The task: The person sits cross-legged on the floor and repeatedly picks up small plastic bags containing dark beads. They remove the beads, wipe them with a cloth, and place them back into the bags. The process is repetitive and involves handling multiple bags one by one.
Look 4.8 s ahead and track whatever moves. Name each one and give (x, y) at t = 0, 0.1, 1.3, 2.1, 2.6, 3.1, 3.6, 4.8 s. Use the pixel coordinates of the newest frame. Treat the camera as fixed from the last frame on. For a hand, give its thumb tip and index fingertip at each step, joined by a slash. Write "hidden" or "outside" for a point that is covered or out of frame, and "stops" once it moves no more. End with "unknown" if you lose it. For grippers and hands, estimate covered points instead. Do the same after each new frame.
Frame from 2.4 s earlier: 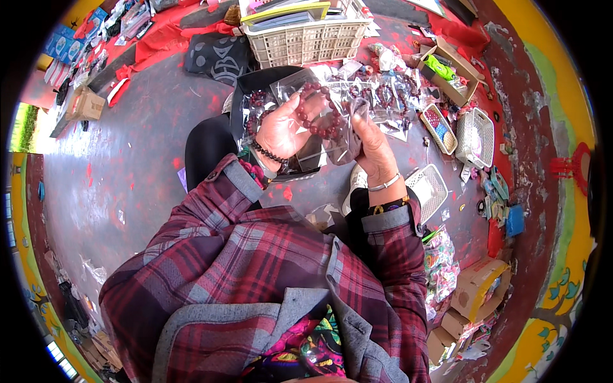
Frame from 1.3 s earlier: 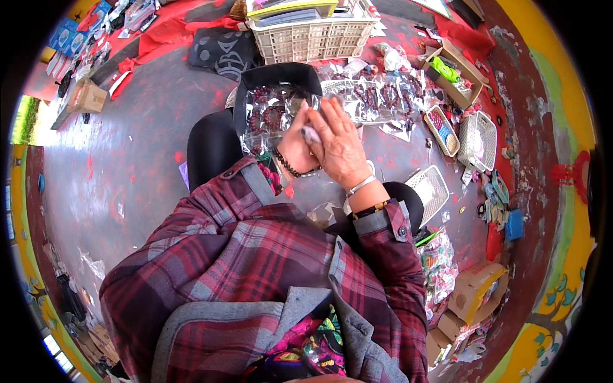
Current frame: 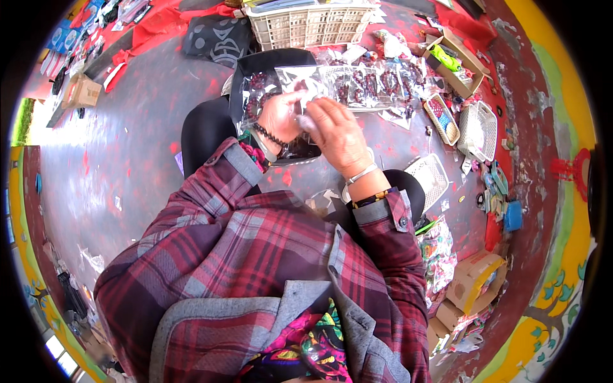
small grey-lilac cloth: (306, 123) (305, 123) (310, 112) (320, 155) (369, 154) (374, 162) (360, 157) (375, 163)
clear bag with dark red bead bracelet: (299, 92) (292, 88) (266, 137) (284, 114) hidden hidden hidden hidden
left hand: (302, 88)/(310, 79) (296, 82)/(305, 75) (261, 143)/(257, 143) (272, 102)/(270, 102) (346, 101)/(344, 105) (350, 95)/(348, 98) (353, 97)/(352, 96) (368, 90)/(366, 91)
right hand: (316, 121)/(319, 100) (309, 125)/(311, 102) (311, 110)/(313, 91) (319, 141)/(310, 142) (370, 146)/(364, 141) (377, 154)/(365, 150) (363, 149)/(353, 145) (377, 156)/(366, 151)

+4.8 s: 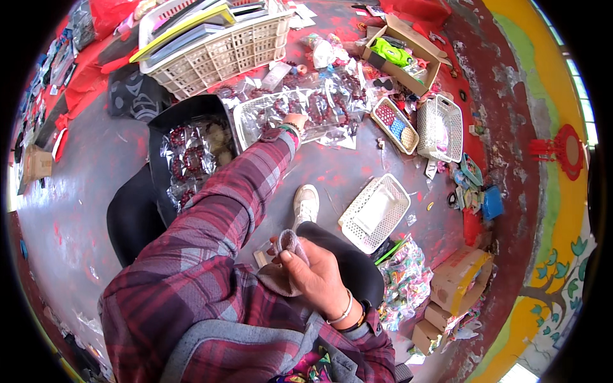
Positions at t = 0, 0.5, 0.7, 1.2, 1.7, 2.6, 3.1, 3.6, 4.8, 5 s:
small grey-lilac cloth: (284, 263) (297, 261) (298, 257) (331, 218) (204, 223) (207, 212) (252, 200) (266, 213) (255, 177) (287, 181)
clear bag with dark red bead bracelet: (317, 109) (318, 111) (311, 124) (220, 187) (194, 227) (207, 236) (199, 192) (220, 216) (223, 236) (223, 227)
left hand: (305, 116)/(304, 118) (311, 109)/(310, 109) (294, 118)/(303, 115) (204, 149)/(241, 138) (197, 193)/(221, 180) (234, 209)/(249, 192) (196, 161)/(217, 151) (188, 149)/(219, 140) (217, 193)/(255, 187) (219, 194)/(245, 181)
right hand: (283, 257)/(273, 246) (302, 255)/(290, 245) (306, 245)/(293, 236) (374, 216)/(356, 180) (206, 234)/(192, 205) (212, 212)/(208, 188) (248, 191)/(253, 187) (265, 187)/(254, 187) (252, 184)/(264, 162) (286, 175)/(298, 158)

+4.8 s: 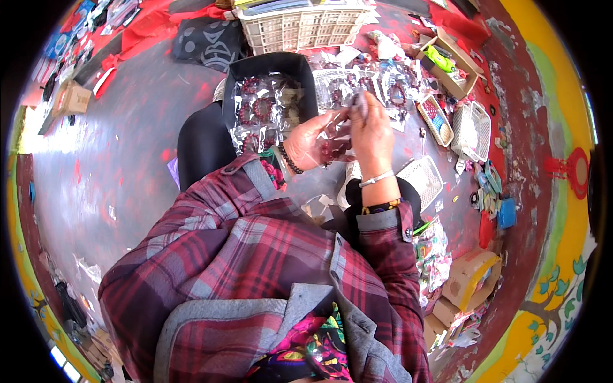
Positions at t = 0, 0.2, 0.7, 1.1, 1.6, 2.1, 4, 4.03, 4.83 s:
small grey-lilac cloth: (359, 105) (379, 115) (356, 123) (336, 121) (319, 118) (309, 143) (353, 154) (350, 153) (390, 121)
clear bag with dark red bead bracelet: (337, 137) (333, 134) (261, 119) (251, 111) (248, 110) (248, 97) hidden hidden hidden
clear bag with dark red bead bracelet: hidden hidden hidden hidden hidden (358, 62) (399, 74) (398, 71) (263, 84)
left hand: (327, 110)/(355, 114) (323, 114)/(344, 111) (262, 117)/(261, 112) (241, 108)/(242, 105) (256, 126)/(244, 113) (278, 92)/(276, 83) (371, 79)/(369, 77) (371, 76)/(368, 75) (234, 60)/(278, 49)
right hand: (356, 109)/(367, 96) (382, 108)/(389, 100) (362, 113)/(365, 106) (339, 112)/(341, 101) (320, 111)/(322, 99) (309, 146)/(310, 127) (355, 161)/(358, 145) (351, 160)/(355, 145) (420, 109)/(400, 99)

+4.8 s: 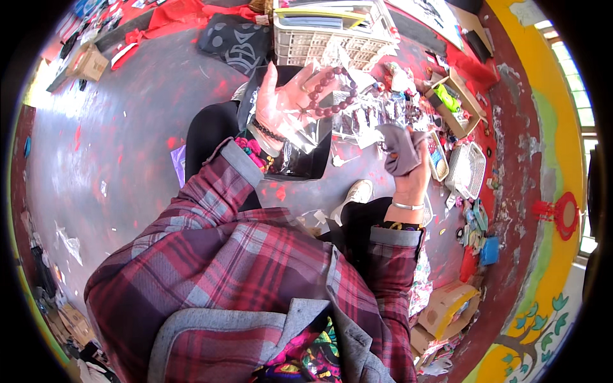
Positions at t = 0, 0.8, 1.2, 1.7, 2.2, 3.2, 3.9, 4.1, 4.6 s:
small grey-lilac cloth: (399, 148) (282, 160) (365, 101) (393, 146) (374, 167) (325, 152) (361, 150) (368, 151) (372, 152)
clear bag with dark red bead bracelet: (329, 93) (332, 143) (330, 251) (305, 179) (318, 161) (309, 246) (293, 93) (291, 114) (283, 102)
left hand: (276, 64)/(320, 65) (302, 98)/(330, 86) (326, 108)/(364, 110) (312, 104)/(342, 117) (320, 116)/(328, 119) (315, 119)/(348, 138) (282, 72)/(285, 74) (285, 116)/(285, 113) (285, 131)/(281, 129)
right hand: (427, 141)/(412, 130) (285, 170)/(280, 134) (365, 108)/(375, 88) (414, 128)/(403, 130) (401, 153)/(391, 150) (334, 170)/(326, 143) (368, 153)/(371, 136) (373, 156)/(378, 139) (375, 160)/(378, 138)

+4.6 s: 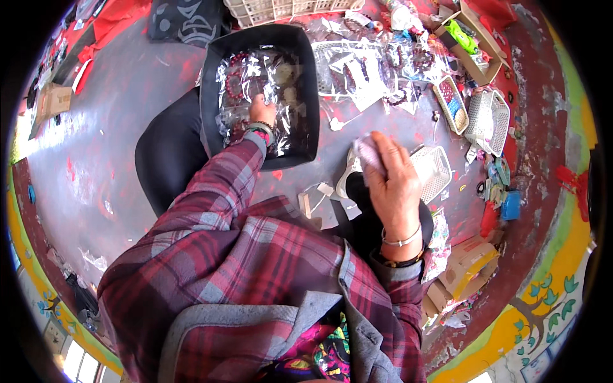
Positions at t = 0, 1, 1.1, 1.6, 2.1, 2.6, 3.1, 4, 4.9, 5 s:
small grey-lilac cloth: (368, 155) (367, 192) (370, 192) (388, 183) (269, 184) (326, 128) (367, 176) (335, 205) (256, 235) (257, 231)
clear bag with dark red bead bracelet: (248, 81) (333, 58) (333, 58) hidden hidden hidden hidden hidden hidden hidden
clear bag with dark red bead bracelet: hidden (370, 61) (372, 66) (353, 100) (303, 177) (283, 212) (239, 197) (275, 245) (212, 276) (212, 271)
left hand: (270, 100)/(265, 97) (375, 66)/(369, 68) (376, 72)/(373, 70) (323, 50)/(357, 65) (271, 132)/(327, 143) (260, 140)/(305, 140) (215, 130)/(266, 109) (224, 109)/(264, 97) (257, 124)/(287, 113) (258, 118)/(284, 118)
right hand: (373, 164)/(377, 135) (372, 210)/(379, 171) (375, 209)/(384, 172) (399, 186)/(394, 162) (297, 228)/(271, 219) (338, 143)/(332, 118) (389, 155)/(368, 171) (339, 183)/(338, 167) (248, 240)/(248, 210) (252, 235)/(252, 207)

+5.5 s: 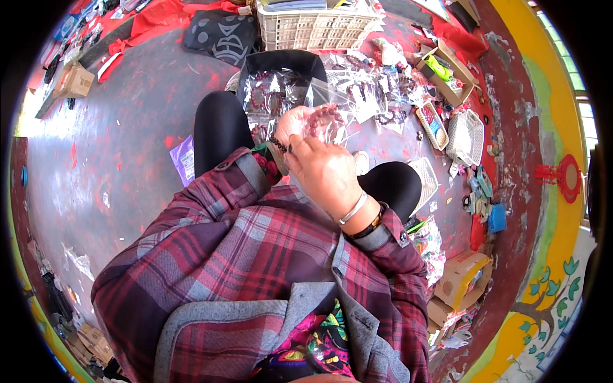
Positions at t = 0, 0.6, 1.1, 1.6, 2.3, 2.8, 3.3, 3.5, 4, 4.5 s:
small grey-lilac cloth: (312, 133) (324, 111) (374, 111) (356, 126) (349, 128) (356, 135) (365, 137) (365, 133) (380, 135) (392, 110)
clear bag with dark red bead bracelet: (326, 124) (339, 127) (330, 101) (285, 106) (289, 82) (320, 63) hidden hidden hidden hidden
clear bag with dark red bead bracelet: (360, 97) (360, 97) (360, 97) (360, 97) (360, 97) (360, 97) (360, 97) (370, 95) (361, 102) (330, 120)
left hand: (316, 106)/(334, 106) (309, 95)/(341, 102) (302, 88)/(325, 77) (267, 105)/(269, 99) (285, 98)/(285, 97) (341, 95)/(352, 85) (350, 105)/(362, 98) (359, 94)/(364, 89) (348, 72)/(362, 84) (325, 89)/(352, 93)
right hand: (291, 157)/(296, 141) (319, 143)/(318, 114) (374, 112)/(380, 111) (359, 127)/(362, 117) (351, 134)/(355, 118) (358, 143)/(364, 125) (369, 147)/(374, 127) (367, 144)/(373, 126) (390, 126)/(379, 118) (412, 112)/(398, 95)

